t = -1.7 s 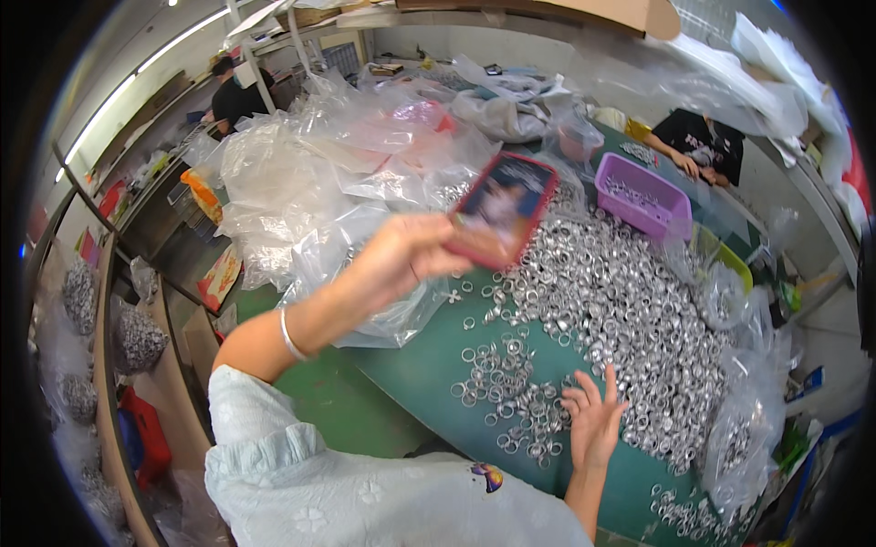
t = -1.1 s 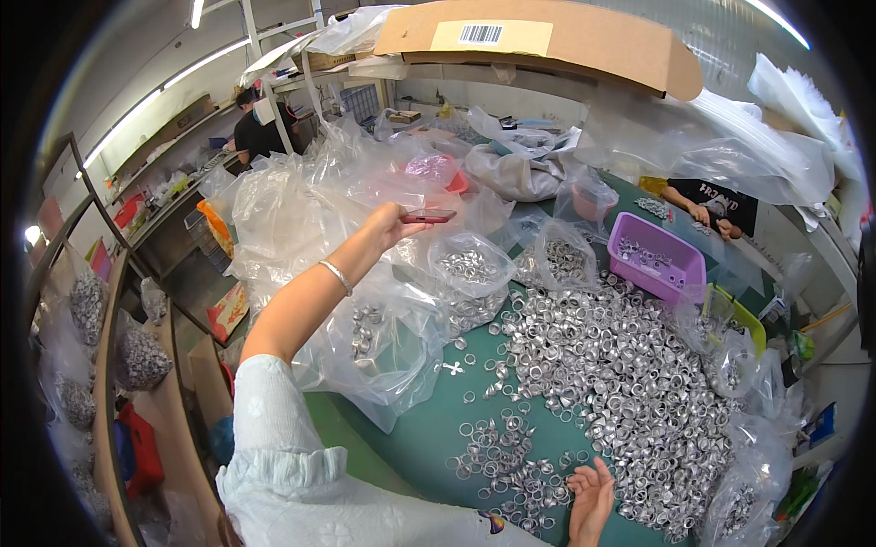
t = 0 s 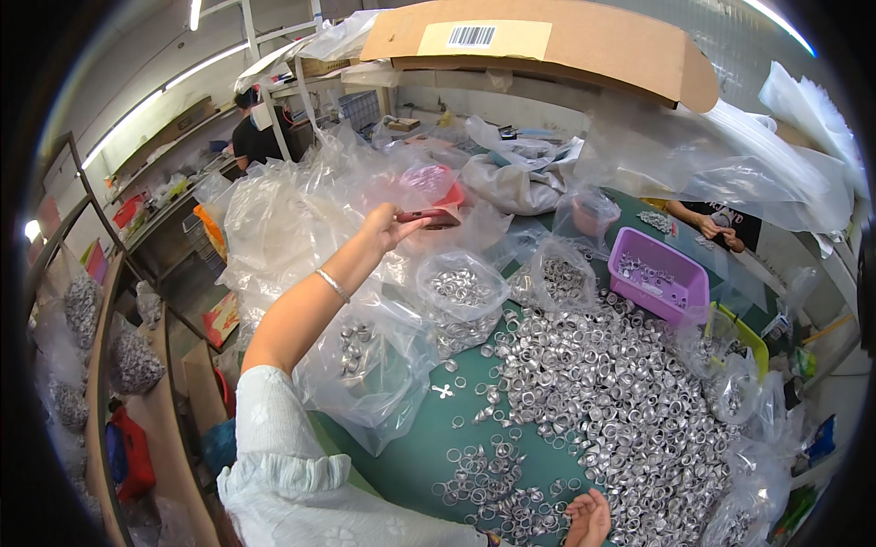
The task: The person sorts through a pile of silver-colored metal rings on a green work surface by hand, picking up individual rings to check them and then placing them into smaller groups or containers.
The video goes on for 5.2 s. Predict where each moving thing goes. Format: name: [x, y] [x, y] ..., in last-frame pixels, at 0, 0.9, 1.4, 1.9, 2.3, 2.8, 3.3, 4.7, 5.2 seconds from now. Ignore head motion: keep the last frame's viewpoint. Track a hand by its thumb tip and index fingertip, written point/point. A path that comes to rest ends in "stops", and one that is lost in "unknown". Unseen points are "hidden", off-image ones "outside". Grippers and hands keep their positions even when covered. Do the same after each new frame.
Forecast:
silver metal ring: hidden hidden hidden hidden hidden [550, 536] outside [547, 516] [544, 536]
handful of silver rings: hidden hidden hidden hidden hidden [572, 546] outside [583, 529] outside
left hand: [400, 211]/[407, 215] [411, 220]/[421, 220] [423, 216]/[413, 212] [483, 516]/[511, 498] [558, 475]/[569, 464] [543, 531]/[555, 526] outside [541, 510]/[556, 507] [538, 534]/[551, 528]
right hand: [597, 508]/[591, 493] [595, 506]/[592, 493] [587, 504]/[589, 491] outside/[594, 544] [581, 488]/[582, 477] outside/[567, 545] outside [578, 526]/[584, 525] [595, 542]/outside

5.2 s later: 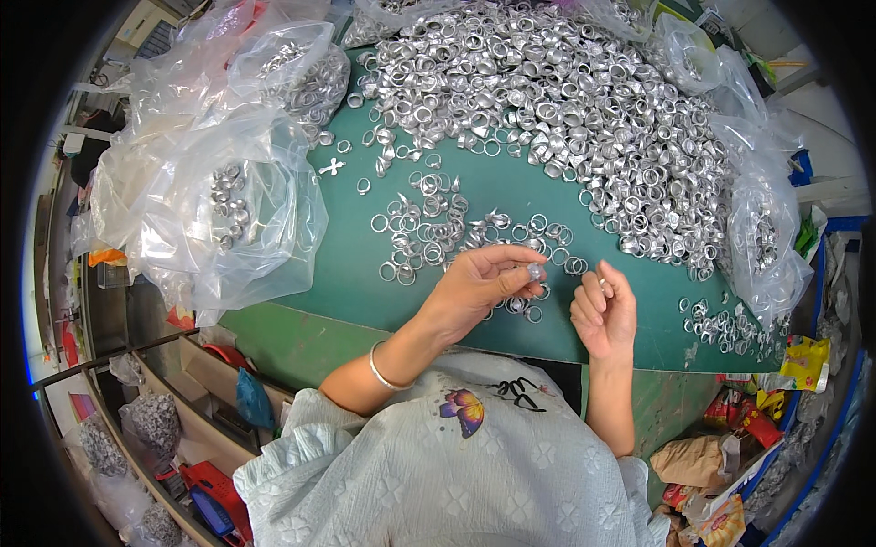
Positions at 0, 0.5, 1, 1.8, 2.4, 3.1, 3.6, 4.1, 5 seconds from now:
silver metal ring: [537, 272] [543, 258] [368, 157] hidden hidden hidden hidden hidden hidden
handful of silver rings: [602, 284] hidden hidden hidden [594, 298] hidden hidden hidden [596, 320]
handful of silver rings: hidden hidden hidden hidden hidden hidden hidden [572, 231] [555, 300]
left hand: [526, 272]/[540, 259] [545, 260]/[559, 245] [342, 158]/[349, 143] [529, 231]/[544, 211] [548, 279]/[554, 260] [495, 193]/[509, 169] [544, 232]/[554, 219] [569, 238]/[569, 234] [554, 276]/[571, 286]
right hand: [607, 262]/[611, 290] [596, 270]/[582, 271] [587, 263]/[579, 267] [557, 235]/[558, 218] [560, 286]/[563, 267] [587, 257]/[588, 240] [577, 241]/[579, 232] [597, 261]/[592, 253] [572, 297]/[567, 289]

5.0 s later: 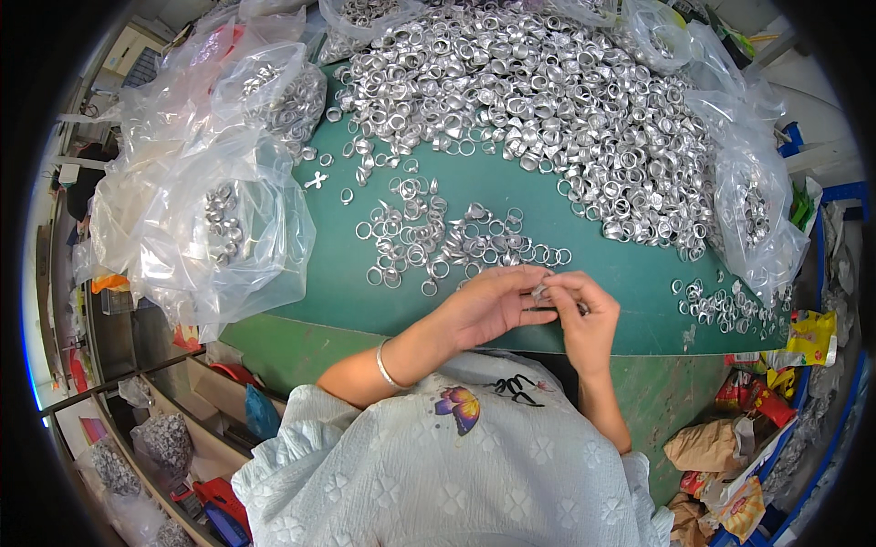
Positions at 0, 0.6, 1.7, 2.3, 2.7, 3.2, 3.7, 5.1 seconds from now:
handful of silver rings: [582, 308] hidden hidden [603, 291] [591, 284] [576, 275] [572, 307] [566, 252]
handful of silver rings: [538, 291] hidden [529, 274] [526, 271] [524, 270] [522, 268] [529, 298] [487, 243]
left hand: [534, 268]/[553, 276] [537, 262]/[546, 240] [547, 291]/[559, 265] [532, 274]/[534, 245] [528, 263]/[530, 251] [540, 274]/[542, 272] [532, 276]/[549, 273] [501, 243]/[507, 226]
right hand: [555, 286]/[549, 280] [578, 272]/[584, 254] [763, 238]/[773, 230] [613, 270]/[601, 279] [563, 271]/[565, 264] [582, 276]/[576, 276] [549, 299]/[550, 279] [550, 243]/[548, 234]

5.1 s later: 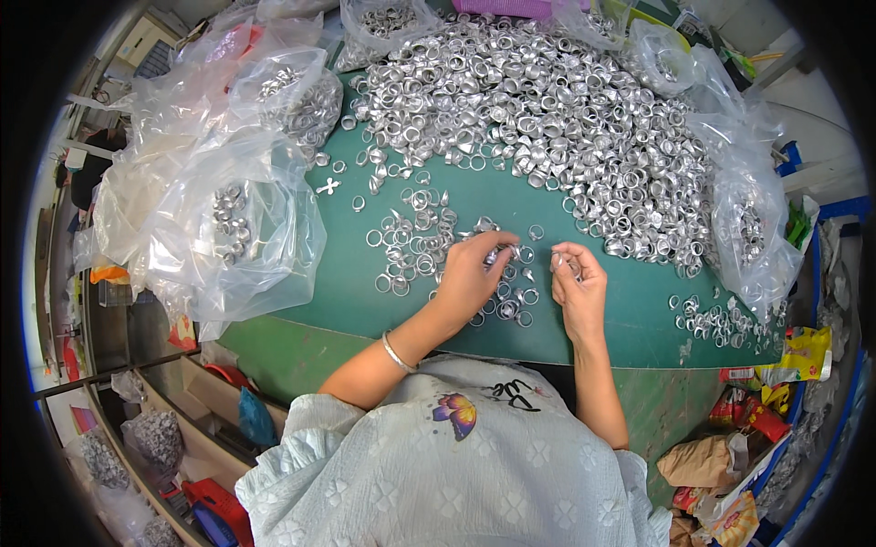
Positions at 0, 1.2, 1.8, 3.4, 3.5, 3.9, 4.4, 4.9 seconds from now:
handful of silver rings: [569, 267] [560, 274] [555, 280] [586, 268] [578, 269] [582, 270] [579, 284] [577, 293]
handful of silver rings: [494, 256] [491, 256] hidden hidden hidden [515, 244] [514, 264] [511, 276]
left hand: [507, 256]/[514, 240] [512, 249]/[517, 240] [534, 266]/[540, 258] [534, 240]/[529, 227] [533, 241]/[529, 228] [542, 253]/[540, 250] [544, 276]/[543, 269] [540, 289]/[538, 280]
right hand: [555, 257]/[553, 249] [537, 261]/[536, 257] [540, 273]/[546, 261] [568, 248]/[577, 246] [558, 252]/[569, 241] [555, 260]/[558, 246] [555, 276]/[558, 254] [550, 284]/[554, 259]

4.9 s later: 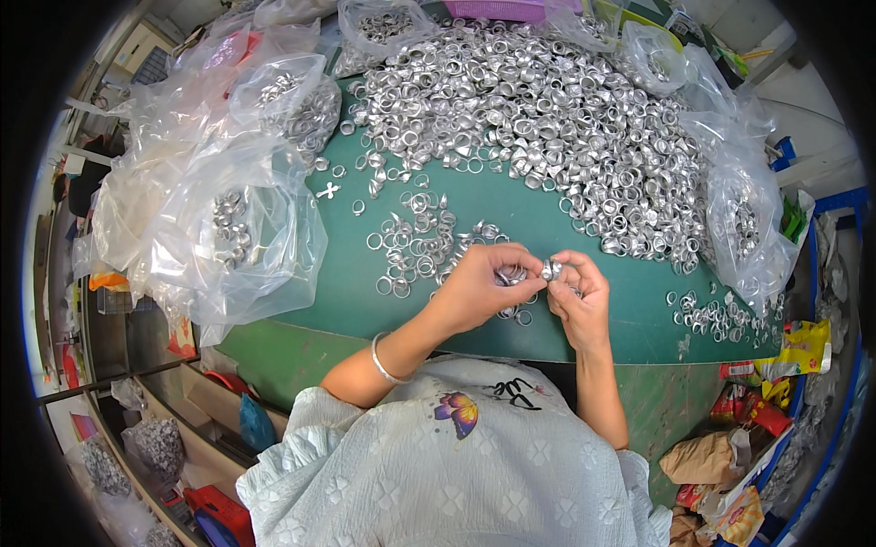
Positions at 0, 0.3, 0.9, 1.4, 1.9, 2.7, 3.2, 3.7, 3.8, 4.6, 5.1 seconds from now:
handful of silver rings: [575, 290] [575, 300] [580, 308] [582, 294] [567, 298] [568, 284] [569, 275] [575, 293] [576, 295] [570, 298] [582, 290]
handful of silver rings: [511, 275] [506, 288] [504, 291] [490, 289] [498, 281] [496, 276] [494, 273] [509, 306] [509, 312] [509, 308] [499, 283]
left hand: [539, 287]/[536, 278] [538, 298]/[540, 289] [539, 300]/[545, 293] [508, 264]/[514, 282] [525, 286]/[529, 275] [497, 261]/[511, 249] [519, 273]/[527, 269] [530, 299]/[533, 285] [531, 301]/[536, 289] [533, 308]/[534, 291] [526, 288]/[522, 278]
right hand: [548, 282]/[552, 257] [549, 296]/[552, 269] [553, 301]/[554, 277] [595, 268]/[578, 264] [563, 269]/[548, 278] [528, 259]/[527, 244] [551, 267]/[554, 259] [552, 290]/[557, 277] [553, 292]/[559, 279] [548, 291]/[550, 277] [564, 279]/[561, 276]

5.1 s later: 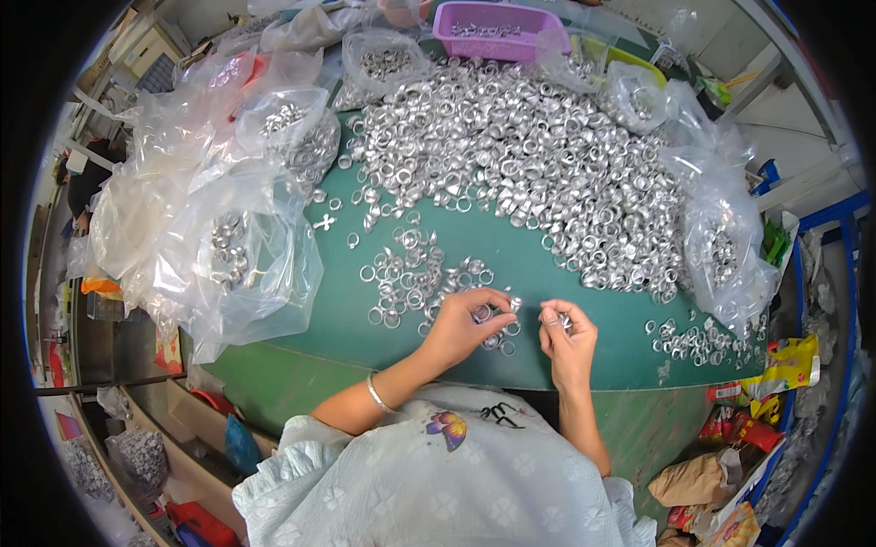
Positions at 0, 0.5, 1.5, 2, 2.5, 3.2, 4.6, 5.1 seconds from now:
handful of silver rings: [563, 321] [557, 327] [523, 282] [543, 316] [548, 324] [544, 319] [538, 306] [535, 319]
handful of silver rings: [485, 315] [474, 298] [453, 267] [477, 307] [478, 326] [466, 330] [472, 292] [477, 307]
left hand: [510, 319]/[506, 310] [630, 99]/[623, 92] [466, 267]/[470, 262] [494, 306]/[505, 297] [498, 314]/[512, 304] [479, 301]/[492, 311] [493, 289]/[492, 280] [500, 304]/[497, 295]
right hand: [546, 311]/[543, 308] [555, 315]/[554, 303] [504, 277]/[507, 268] [521, 307]/[523, 298] [527, 313]/[528, 305] [547, 300]/[541, 291] [508, 309]/[518, 295] [501, 321]/[519, 311]

